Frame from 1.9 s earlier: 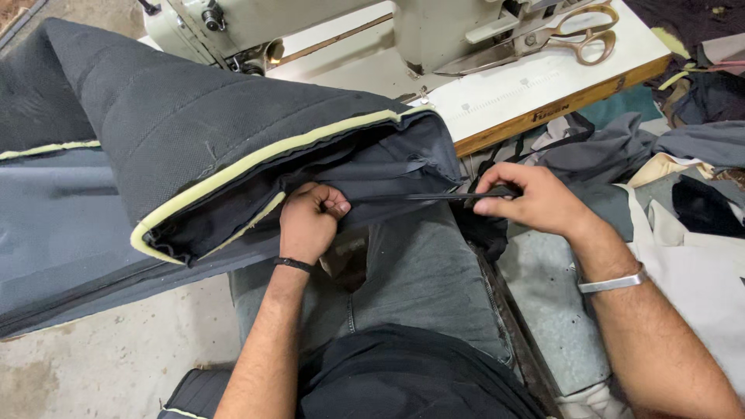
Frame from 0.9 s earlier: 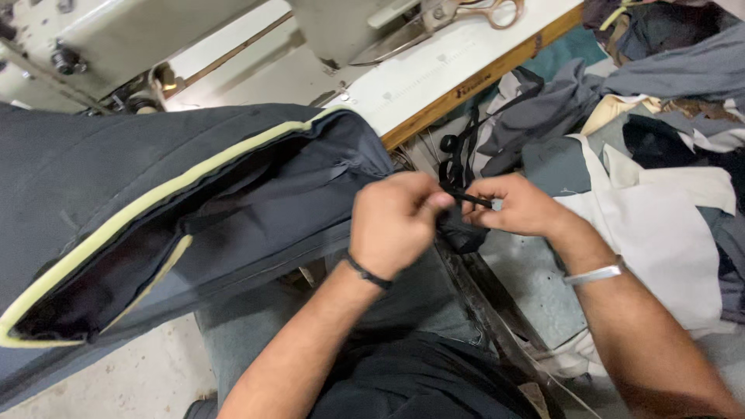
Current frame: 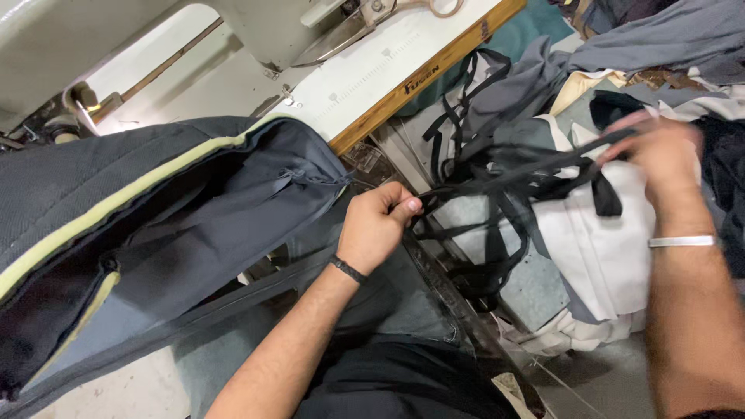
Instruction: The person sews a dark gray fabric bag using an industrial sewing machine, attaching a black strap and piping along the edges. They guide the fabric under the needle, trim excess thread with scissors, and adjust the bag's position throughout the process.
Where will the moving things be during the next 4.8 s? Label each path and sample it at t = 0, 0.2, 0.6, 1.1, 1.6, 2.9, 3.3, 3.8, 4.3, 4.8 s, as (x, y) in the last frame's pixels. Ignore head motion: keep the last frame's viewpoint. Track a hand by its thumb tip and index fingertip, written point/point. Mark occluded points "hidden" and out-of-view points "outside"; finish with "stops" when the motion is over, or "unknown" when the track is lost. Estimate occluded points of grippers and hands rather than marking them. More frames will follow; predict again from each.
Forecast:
black strap bundle: (512, 198) (505, 194) (524, 189) (509, 181) (461, 160) (452, 173) (438, 164) (423, 174) (422, 191) (461, 210)
brass-handled scissors: (378, 9) (378, 9) (378, 9) (378, 9) (378, 9) (482, 235) (468, 215) (460, 210) (457, 193) (378, 47)
left hand: (416, 201)/(411, 208) (402, 191)/(400, 204) (349, 171)/(351, 182) (393, 188)/(393, 201) (433, 214)/(429, 215) (416, 133)/(417, 138) (416, 162)/(413, 163) (406, 162)/(411, 180) (408, 171)/(416, 181) (423, 160)/(430, 173)
right hand: (616, 143)/(605, 132) (609, 179)/(615, 171) (634, 150)/(658, 157) (627, 148)/(622, 137) (486, 26)/(485, 12) (502, 282)/(489, 276) (475, 257)/(474, 258) (473, 265)/(487, 268) (466, 246)/(480, 257) (435, 61)/(423, 39)

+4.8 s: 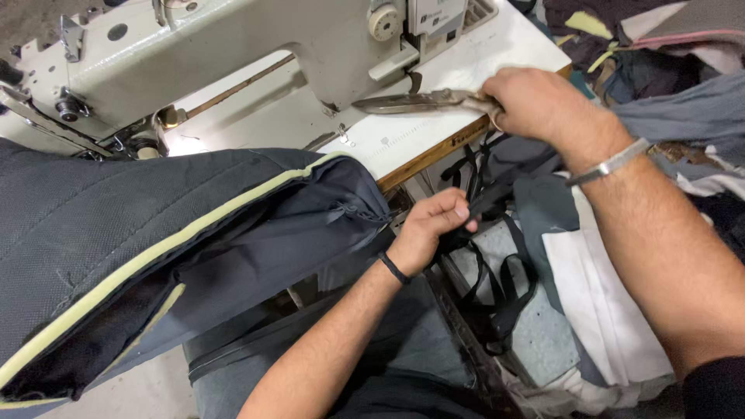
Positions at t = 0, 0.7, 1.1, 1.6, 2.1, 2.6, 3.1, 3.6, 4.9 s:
black strap bundle: (491, 265) (496, 241) (494, 199) (483, 169) (498, 167) (505, 215) (507, 236) (495, 244) (546, 244)
brass-handled scissors: (442, 100) (441, 111) (441, 111) (421, 87) (439, 61) stops
left hand: (463, 211)/(466, 224) (459, 164)/(463, 182) (456, 182)/(457, 191) (440, 174)/(445, 184) (447, 176)/(451, 187) (483, 219)/(480, 222) (483, 206)/(490, 213) (495, 240)/(500, 251) (434, 208)/(439, 209)
right hand: (490, 121)/(483, 99) (517, 216)/(520, 228) (507, 157)/(513, 146) (482, 70)/(499, 76) (576, 115)/(588, 115) (563, 179)/(549, 189) (548, 206)/(537, 206) (523, 217)/(509, 220) (720, 257)/(725, 244)

